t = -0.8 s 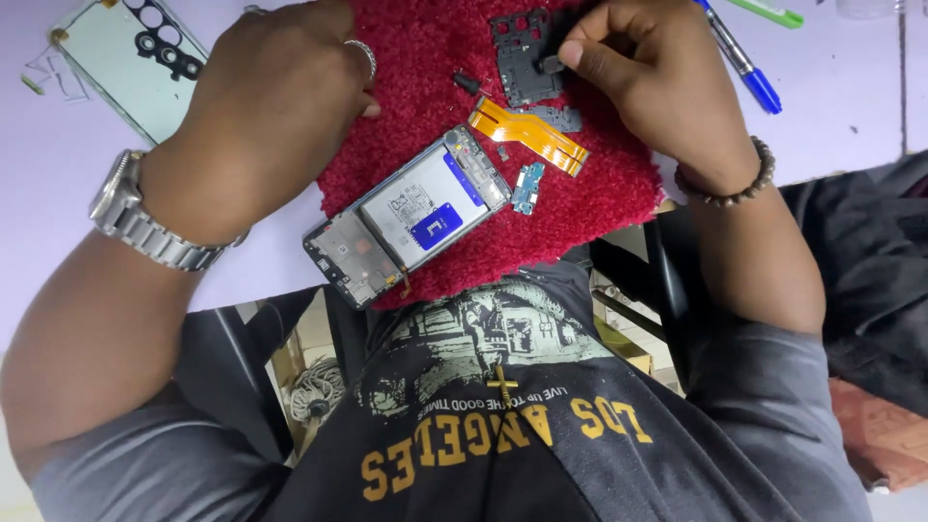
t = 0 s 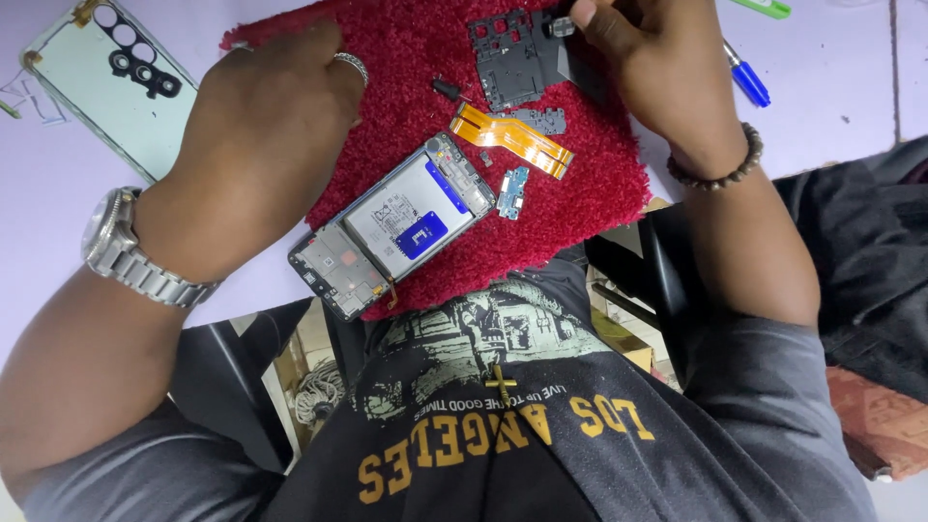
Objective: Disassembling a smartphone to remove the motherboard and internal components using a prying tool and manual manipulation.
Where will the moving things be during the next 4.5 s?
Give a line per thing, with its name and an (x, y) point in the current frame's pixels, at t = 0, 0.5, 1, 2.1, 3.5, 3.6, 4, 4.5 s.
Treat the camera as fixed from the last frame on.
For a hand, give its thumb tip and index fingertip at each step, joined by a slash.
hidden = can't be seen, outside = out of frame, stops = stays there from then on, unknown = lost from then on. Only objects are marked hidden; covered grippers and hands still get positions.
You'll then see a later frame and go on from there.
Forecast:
opened smartphone chassis with battery: (392, 225) (392, 225) (392, 225) (442, 228) (462, 246) (458, 247) (477, 263) (472, 264)
left hand: (283, 104)/(310, 129) (314, 100)/(311, 125) unknown
right hand: (578, 6)/(600, 29) (605, 4)/(604, 13) (774, 26)/(718, 52) (510, 240)/(511, 156) (536, 239)/(503, 187) (535, 243)/(501, 190) (531, 266)/(493, 197) (523, 259)/(489, 202)

